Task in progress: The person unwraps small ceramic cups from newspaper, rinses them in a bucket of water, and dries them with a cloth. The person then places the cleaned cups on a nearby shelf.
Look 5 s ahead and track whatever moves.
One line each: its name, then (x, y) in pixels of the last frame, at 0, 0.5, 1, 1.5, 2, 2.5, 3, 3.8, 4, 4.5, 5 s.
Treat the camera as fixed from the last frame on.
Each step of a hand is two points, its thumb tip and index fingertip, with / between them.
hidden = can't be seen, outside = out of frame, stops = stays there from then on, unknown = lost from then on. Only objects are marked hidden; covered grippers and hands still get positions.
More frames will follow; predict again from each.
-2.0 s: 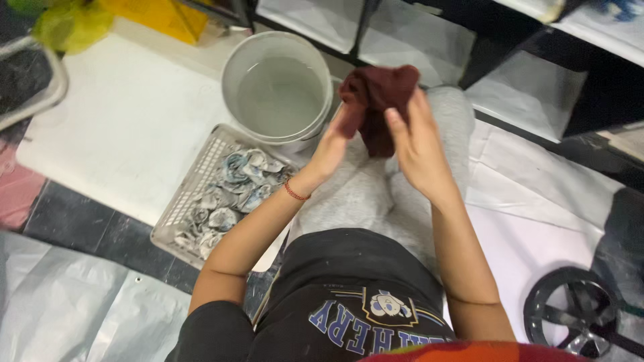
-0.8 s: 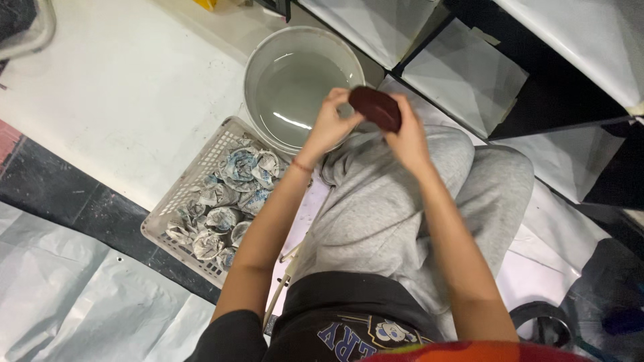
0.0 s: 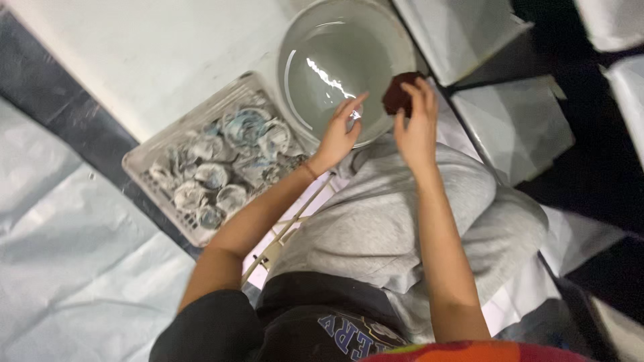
multicolored striped ceramic cup: hidden hidden hidden hidden (263, 180) (259, 232) (276, 236) (167, 206) (183, 200) (185, 188) (234, 168)
crumpled newspaper wrapping: hidden (272, 149) (279, 145) (275, 141) (255, 159) (250, 202) (223, 196) (139, 175) (160, 151) (168, 157) (170, 172)
left hand: (357, 123)/(364, 95) (282, 170)/(253, 141) (287, 166)/(265, 134) (281, 159)/(261, 127) (254, 178)/(247, 154) (242, 245)/(219, 181) (210, 206)/(221, 173) (155, 179)/(152, 168) (159, 164)/(160, 152) (186, 170)/(150, 153) (211, 172)/(231, 147)
right hand: (401, 114)/(404, 85) (293, 156)/(277, 141) (302, 154)/(290, 136) (299, 160)/(288, 137) (258, 200)/(260, 173) (247, 235)/(269, 193) (269, 267)/(285, 208) (171, 234)/(174, 184) (186, 228)/(190, 182) (186, 216)/(186, 166) (219, 197)/(237, 149)

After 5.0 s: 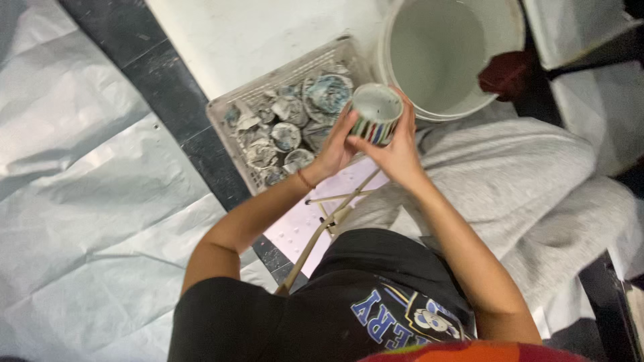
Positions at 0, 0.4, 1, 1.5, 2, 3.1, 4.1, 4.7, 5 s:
multicolored striped ceramic cup: (374, 114) (445, 77) (444, 78) (439, 77) (439, 78) (438, 68) (441, 83) (437, 82) (434, 80)
left hand: (350, 115)/(361, 98) (449, 68)/(417, 68) (451, 57)/(432, 71) (427, 85)/(425, 83) (429, 81)/(428, 71) (464, 57)/(429, 57) (458, 60)/(420, 64) (448, 57)/(439, 73) (435, 58)/(432, 71)
right hand: (354, 141)/(394, 91) (442, 86)/(448, 86) (447, 70)/(457, 60) (451, 72)/(450, 79) (454, 73)/(454, 62) (441, 93)/(432, 87) (433, 93)/(432, 79) (441, 70)/(430, 83) (440, 67)/(425, 81)

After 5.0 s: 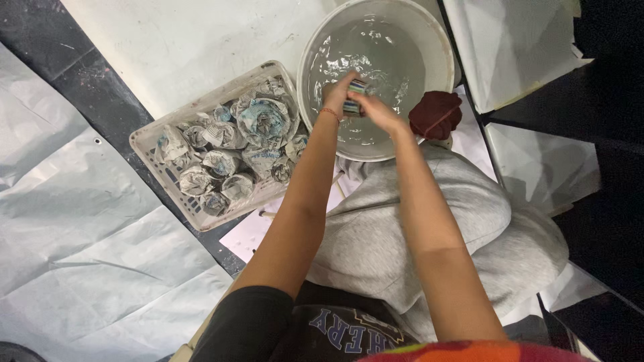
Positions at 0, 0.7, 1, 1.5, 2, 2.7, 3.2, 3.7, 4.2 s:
dark maroon cloth: (435, 116) (435, 116) (435, 116) (435, 116) (435, 116) (435, 116) (435, 116) (422, 105) (430, 168)
multicolored striped ceramic cup: (354, 98) (366, 92) (350, 91) (359, 97) (349, 94) (366, 76) (364, 81) (355, 76) (339, 92)
left hand: (356, 71)/(357, 83) (372, 75)/(354, 70) (350, 67)/(351, 82) (353, 69)/(361, 79) (357, 79)/(345, 85) (381, 101)/(354, 41) (347, 76)/(364, 49) (329, 93)/(353, 51) (332, 108)/(328, 71)
right hand: (351, 90)/(345, 98) (375, 73)/(363, 74) (351, 85)/(348, 101) (337, 114)/(343, 95) (371, 83)/(374, 79) (377, 85)/(379, 64) (371, 104)/(386, 83) (426, 112)/(444, 102) (489, 153)/(505, 158)

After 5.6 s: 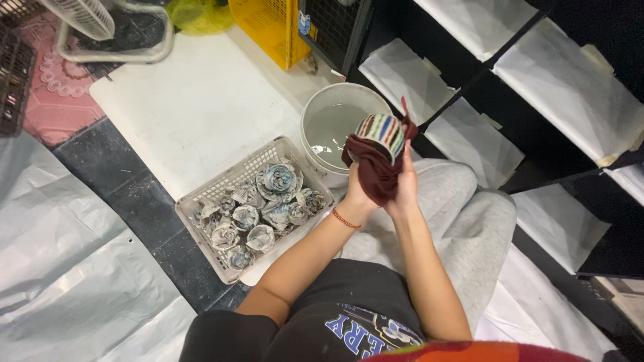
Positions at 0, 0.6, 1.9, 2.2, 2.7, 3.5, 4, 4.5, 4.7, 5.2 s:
dark maroon cloth: (376, 166) (383, 154) (399, 161) (385, 191) (392, 192) (493, 167) (425, 176) (438, 195) (422, 179) (426, 168)
multicolored striped ceramic cup: (381, 136) hidden (373, 159) (381, 166) (387, 158) (393, 177) (413, 205) (422, 218) (419, 212) (429, 201)
left hand: (367, 137)/(388, 120) (368, 154)/(364, 136) (371, 136)/(387, 143) (379, 147)/(389, 149) (393, 170)/(386, 138) (368, 149)/(408, 157) (421, 199)/(414, 148) (410, 181)/(434, 192) (408, 170)/(425, 179) (436, 242)/(395, 179)
right hand: (411, 142)/(387, 129) (372, 151)/(418, 103) (399, 180)/(394, 168) (396, 203)/(389, 174) (396, 184)/(392, 153) (521, 159)/(512, 139) (429, 191)/(425, 158) (407, 211)/(409, 197) (406, 204)/(418, 183) (435, 190)/(431, 173)

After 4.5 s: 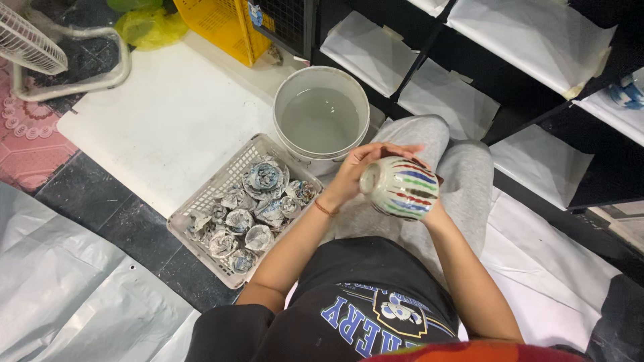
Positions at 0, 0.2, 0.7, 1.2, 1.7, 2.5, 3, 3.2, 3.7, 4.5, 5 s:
dark maroon cloth: (415, 161) (395, 148) (396, 136) (439, 138) (423, 153) (407, 163) (437, 175) (443, 173) (435, 170) (406, 195) (439, 192)
multicolored striped ceramic cup: (401, 187) (397, 181) (403, 168) (411, 152) (400, 159) (391, 182) (398, 181) (399, 175) (404, 172) (400, 168) (407, 178)
left hand: (379, 151)/(405, 158) (378, 141)/(397, 148) (416, 207)/(362, 152) (397, 176)/(385, 127) (400, 175)/(390, 136) (381, 168)/(385, 166) (398, 177)/(411, 150) (398, 180)/(411, 142) (393, 164)/(396, 141) (396, 156)/(400, 153) (409, 167)/(410, 153)
right hand: (387, 183)/(386, 169) (384, 177)/(392, 153) (409, 156)/(403, 140) (415, 152)/(442, 131) (409, 160)/(423, 142) (398, 171)/(402, 148) (437, 176)/(433, 168) (438, 167)/(434, 151) (427, 172)/(439, 152) (408, 190)/(409, 180) (428, 190)/(427, 184)

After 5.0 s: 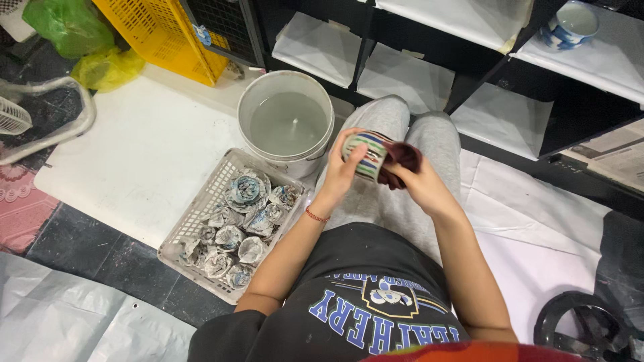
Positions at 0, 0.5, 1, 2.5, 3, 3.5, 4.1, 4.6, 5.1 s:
dark maroon cloth: (399, 163) (476, 174) (401, 176) hidden hidden outside (554, 142) (482, 23) (449, 32)
multicolored striped ceramic cup: (366, 156) (363, 156) (383, 158) hidden hidden hidden hidden outside hidden
left hand: (365, 144)/(365, 131) (331, 132)/(375, 132) (392, 179)/(382, 134) (641, 102)/(633, 116) (643, 85)/(635, 99) outside (544, 157)/(574, 101) (454, 18)/outside (367, 133)/(376, 122)
right hand: (389, 163)/(387, 157) (492, 171)/(477, 143) (398, 171)/(403, 156) unknown

